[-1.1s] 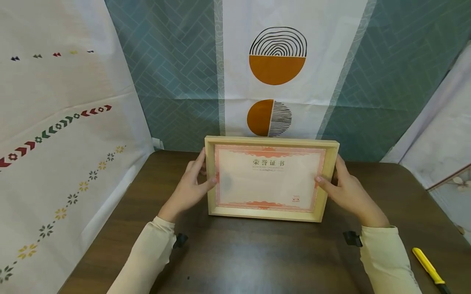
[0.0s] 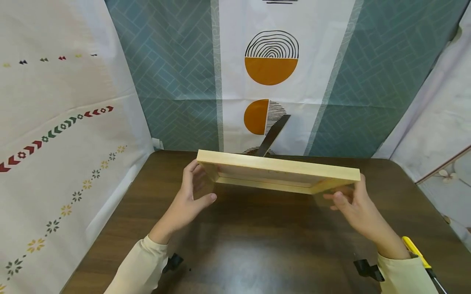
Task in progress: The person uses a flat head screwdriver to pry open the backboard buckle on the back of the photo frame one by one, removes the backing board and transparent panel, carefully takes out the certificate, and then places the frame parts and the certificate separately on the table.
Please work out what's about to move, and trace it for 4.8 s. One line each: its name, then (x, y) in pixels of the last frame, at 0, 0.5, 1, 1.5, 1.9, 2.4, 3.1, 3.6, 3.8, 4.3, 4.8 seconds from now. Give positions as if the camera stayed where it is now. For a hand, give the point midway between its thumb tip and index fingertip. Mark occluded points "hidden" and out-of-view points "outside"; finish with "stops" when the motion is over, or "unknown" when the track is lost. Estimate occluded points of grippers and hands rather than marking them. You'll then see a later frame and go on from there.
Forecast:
wooden photo frame: (275, 171) (275, 185) (274, 186) (269, 181) (266, 188) (263, 198) (261, 207) (260, 203) (260, 204) (263, 209) (267, 213)
left hand: (206, 177) (195, 185) (193, 181) (192, 178) (190, 177) (200, 181) (201, 188) (202, 188) (203, 188) (208, 194) (214, 198)
right hand: (334, 180) (348, 194) (337, 204) (330, 204) (327, 211) (331, 209) (318, 215) (318, 215) (317, 214) (316, 218) (318, 221)

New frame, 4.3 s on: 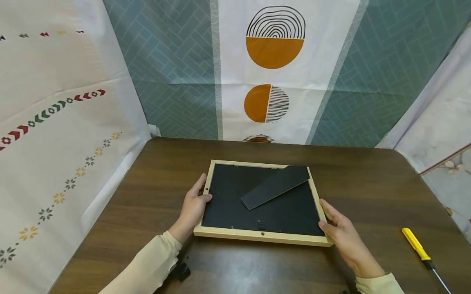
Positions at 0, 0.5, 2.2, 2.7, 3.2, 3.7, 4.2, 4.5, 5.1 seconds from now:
yellow-handled flat head screwdriver: (425, 258) (425, 258) hidden hidden (387, 215) (358, 207) (304, 179) (272, 173) (237, 194)

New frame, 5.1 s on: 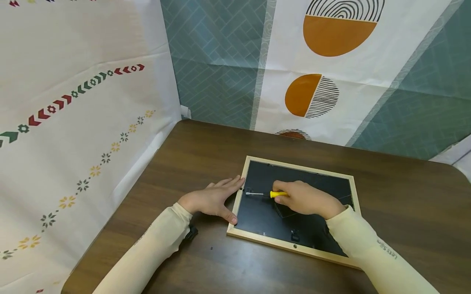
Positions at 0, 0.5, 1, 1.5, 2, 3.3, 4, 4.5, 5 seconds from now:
yellow-handled flat head screwdriver: (272, 194) (270, 192) (268, 192) (264, 185) (256, 176) hidden (293, 205) (281, 206) (275, 205)
right hand: (274, 200) (271, 200) (268, 198) (262, 190) (252, 182) (241, 181) (291, 199) (277, 194) (271, 188)

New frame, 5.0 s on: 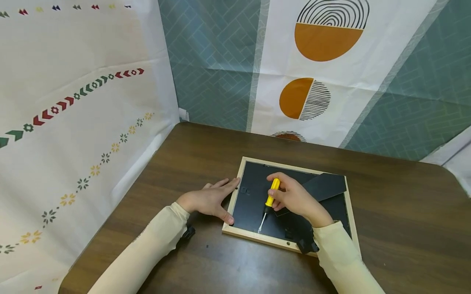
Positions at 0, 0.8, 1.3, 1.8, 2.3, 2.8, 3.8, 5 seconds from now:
yellow-handled flat head screwdriver: (269, 203) (260, 203) (261, 211) (261, 218) (299, 207) (318, 211) (317, 213) (315, 215)
right hand: (265, 187) (251, 191) (254, 210) (253, 223) (295, 196) (317, 191) (314, 194) (310, 198)

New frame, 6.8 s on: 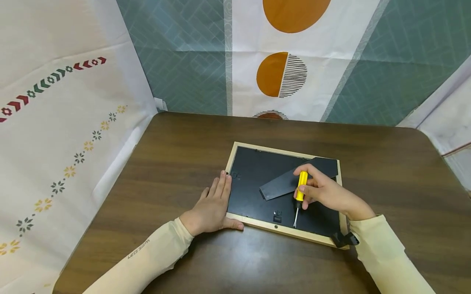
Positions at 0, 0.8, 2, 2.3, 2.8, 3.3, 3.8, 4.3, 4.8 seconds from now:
yellow-handled flat head screwdriver: (300, 198) (302, 205) (301, 211) (301, 215) (320, 197) (302, 185) (316, 195) (313, 202) (308, 214)
right hand: (295, 183) (297, 195) (296, 206) (297, 213) (318, 198) (308, 184) (319, 188) (311, 192) (303, 215)

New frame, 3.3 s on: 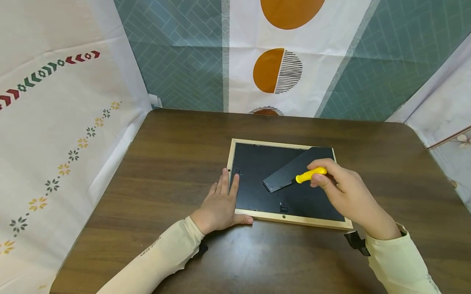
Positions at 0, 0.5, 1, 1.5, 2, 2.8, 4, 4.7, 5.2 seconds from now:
yellow-handled flat head screwdriver: (302, 178) (315, 187) (312, 194) (308, 205) (316, 203) (273, 167) (258, 160) (255, 150) hidden
right hand: (307, 177) (318, 181) (310, 185) (304, 206) (317, 204) (272, 171) (253, 168) (254, 155) (246, 135)

